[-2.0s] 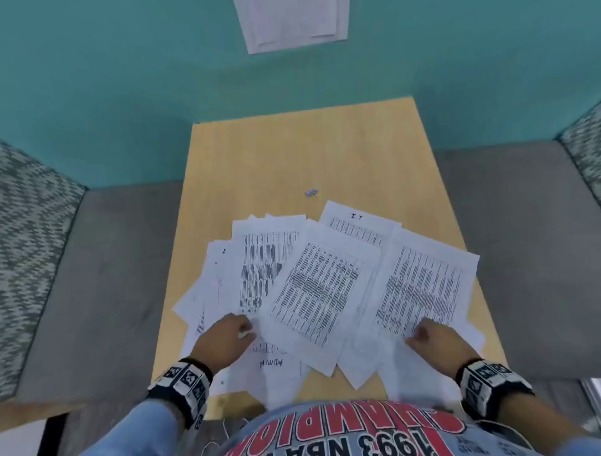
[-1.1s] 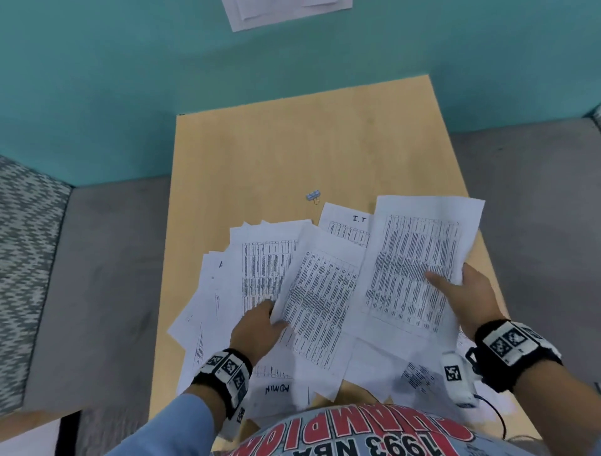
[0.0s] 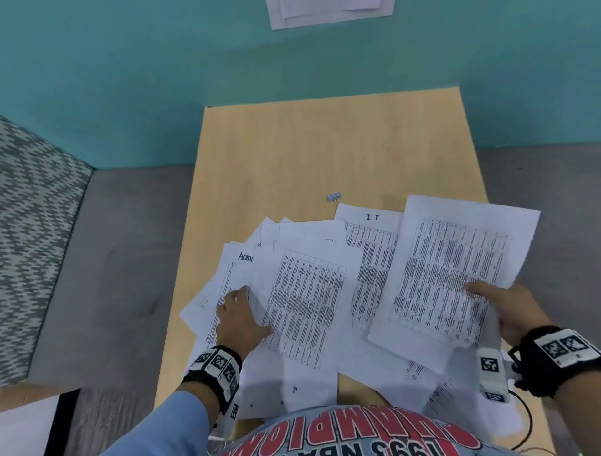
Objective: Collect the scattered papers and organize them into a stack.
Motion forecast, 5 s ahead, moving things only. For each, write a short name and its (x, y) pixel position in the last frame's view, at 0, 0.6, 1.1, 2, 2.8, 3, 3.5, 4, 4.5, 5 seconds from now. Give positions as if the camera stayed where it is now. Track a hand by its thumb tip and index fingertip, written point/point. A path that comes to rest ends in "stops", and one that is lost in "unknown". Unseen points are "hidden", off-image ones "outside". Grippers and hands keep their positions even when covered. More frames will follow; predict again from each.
stack of printed papers: (451, 280) (401, 275) (407, 281) (404, 292) (403, 292) (403, 293) (403, 295) (411, 295) (492, 295) (411, 297)
bunch of printed sheets: (302, 306) (312, 308) (301, 314) (293, 323) (289, 324) (289, 325) (290, 327) (297, 324) (229, 307) hidden
left hand: (274, 330)/(243, 289) (293, 322)/(268, 300) (274, 325)/(256, 314) (255, 326)/(248, 327) (251, 328)/(247, 328) (250, 329)/(244, 330) (247, 330)/(247, 331) (268, 340)/(262, 329) (200, 326)/(199, 320) (300, 317)/(309, 297)
right hand: (465, 286)/(471, 277) (396, 301)/(419, 309) (419, 310)/(442, 309) (420, 321)/(442, 323) (422, 324)/(438, 329) (421, 325)/(439, 328) (423, 326)/(439, 332) (427, 326)/(446, 329) (512, 329)/(520, 316) (467, 318)/(456, 281)

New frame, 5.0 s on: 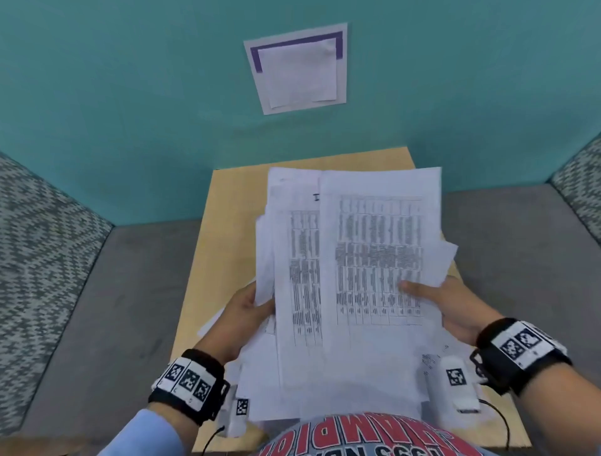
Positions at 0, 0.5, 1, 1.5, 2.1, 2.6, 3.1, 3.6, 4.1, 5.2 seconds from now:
stack of printed papers: (362, 273) (347, 237) (355, 279) (347, 278) (344, 283) (338, 285) (334, 281) (331, 260) (339, 296) (333, 291)
left hand: (283, 295)/(290, 282) (291, 296)/(289, 284) (294, 305)/(291, 292) (298, 288)/(292, 290) (301, 298)/(296, 278) (295, 292)/(287, 272) (297, 279)/(302, 268) (259, 262)/(266, 250) (277, 311)/(285, 307) (279, 290)/(283, 289)
right hand: (400, 283)/(396, 263) (386, 275)/(392, 261) (391, 275)/(389, 271) (385, 281)/(383, 272) (378, 294)/(377, 276) (371, 287)/(372, 274) (362, 276)/(348, 271) (399, 273)/(391, 262) (390, 305)/(395, 311) (383, 292)/(386, 262)

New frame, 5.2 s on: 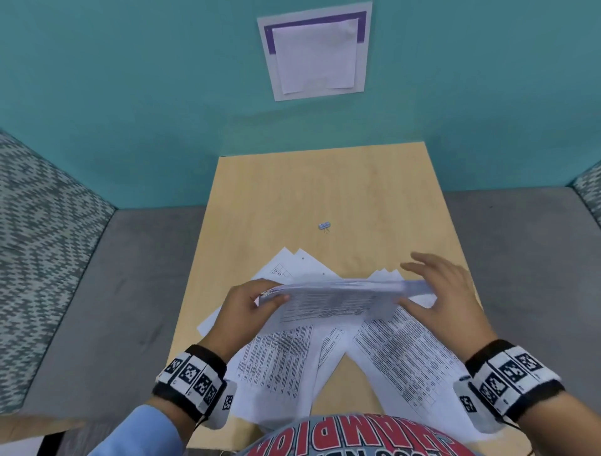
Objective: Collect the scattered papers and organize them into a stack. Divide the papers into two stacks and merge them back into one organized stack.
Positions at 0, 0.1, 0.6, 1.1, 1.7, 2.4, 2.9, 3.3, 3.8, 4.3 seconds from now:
stack of printed papers: (343, 299) (339, 296) (343, 284) (349, 288) (349, 292) (292, 281) (300, 288) (284, 304) (280, 291) (353, 257)
bunch of printed sheets: (402, 357) (402, 357) (402, 357) (402, 357) (402, 357) (405, 344) (408, 351) (437, 314) (398, 280) hidden
left hand: (286, 294)/(289, 294) (298, 291)/(302, 289) (285, 294)/(279, 291) (316, 280)/(312, 276) (325, 304)/(321, 289) (273, 298)/(269, 298) (280, 301)/(274, 303) (259, 302)/(243, 321) (286, 286)/(286, 277) (300, 288)/(301, 281)
right hand: (396, 302)/(401, 271) (364, 310)/(366, 265) (385, 280)/(380, 279) (379, 279)/(375, 275) (371, 294)/(371, 285) (411, 340)/(441, 318) (426, 350)/(454, 331) (458, 306)/(469, 311) (444, 270)/(433, 259) (403, 289)/(398, 265)

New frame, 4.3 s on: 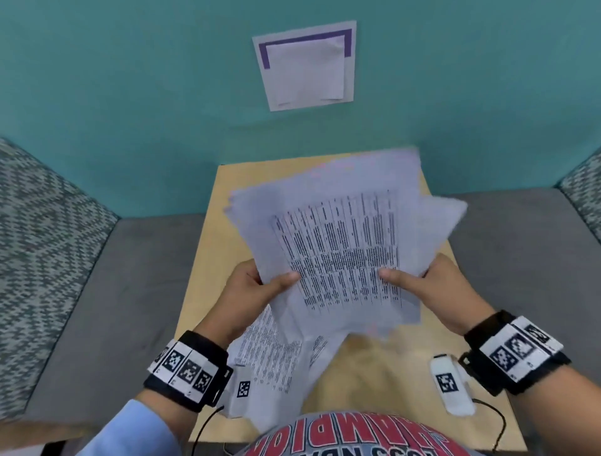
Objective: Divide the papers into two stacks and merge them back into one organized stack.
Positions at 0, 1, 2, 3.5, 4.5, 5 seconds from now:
stack of printed papers: (340, 246) (345, 283) (337, 288) (353, 301) (387, 290) (392, 310)
left hand: (292, 276)/(293, 270) (307, 284)/(297, 282) (296, 284)/(296, 275) (292, 308)/(295, 305) (357, 306)/(350, 276) (356, 317)/(354, 304)
right hand: (385, 274)/(381, 253) (377, 287)/(374, 279) (370, 284)/(362, 281) (411, 309)/(409, 304) (402, 299)/(401, 278) (409, 318)/(411, 306)

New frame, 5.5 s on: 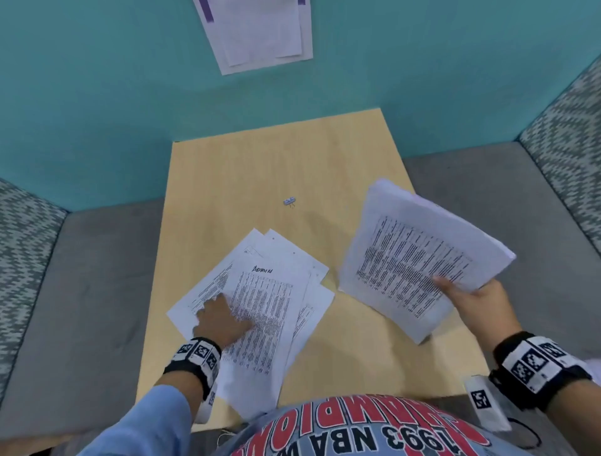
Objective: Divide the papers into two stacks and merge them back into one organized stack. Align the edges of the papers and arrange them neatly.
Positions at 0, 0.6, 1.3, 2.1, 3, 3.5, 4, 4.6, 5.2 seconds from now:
stack of printed papers: (418, 261) (417, 265) (406, 260) (408, 269) (405, 270) (405, 269) (321, 259) (316, 243) (321, 262)
printed sheets headed ADMIN: (261, 315) (262, 310) (258, 312) (275, 323) (276, 324) (269, 314) (276, 255) hidden hidden
left hand: (258, 324)/(223, 299) (231, 296)/(224, 300) (226, 313)/(215, 308) (250, 335)/(250, 320) (252, 332)/(237, 290) (248, 318)/(246, 304) (259, 277)/(264, 253) (280, 270)/(277, 249) (284, 275)/(281, 261)
right hand: (435, 279)/(438, 274) (436, 276)/(440, 268) (426, 271)/(430, 264) (429, 281)/(433, 272) (428, 284)/(432, 277) (427, 280)/(432, 270) (370, 255)/(366, 242) (360, 253)/(360, 235) (355, 258)/(355, 246)

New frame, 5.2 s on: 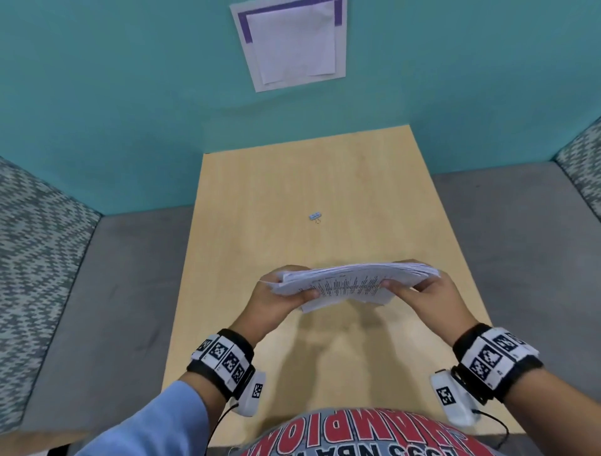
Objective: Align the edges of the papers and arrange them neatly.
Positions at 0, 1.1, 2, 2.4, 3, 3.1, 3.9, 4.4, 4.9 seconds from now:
stack of printed papers: (352, 284) (349, 272) (365, 251) (346, 289) (356, 284) (351, 288) (347, 294) (314, 307) (339, 269)
left hand: (313, 295)/(310, 280) (303, 257)/(300, 240) (279, 262)/(283, 246) (288, 298)/(287, 295) (311, 290)/(308, 274) (338, 300)/(338, 272) (279, 289)/(270, 296) (299, 278)/(288, 282) (299, 274)/(298, 249)
right hand: (388, 282)/(388, 270) (384, 273)/(385, 266) (428, 262)/(425, 238) (399, 290)/(397, 282) (396, 296)/(394, 271) (394, 299)/(390, 271) (404, 286)/(402, 280) (330, 286)/(328, 296) (365, 263)/(358, 254)

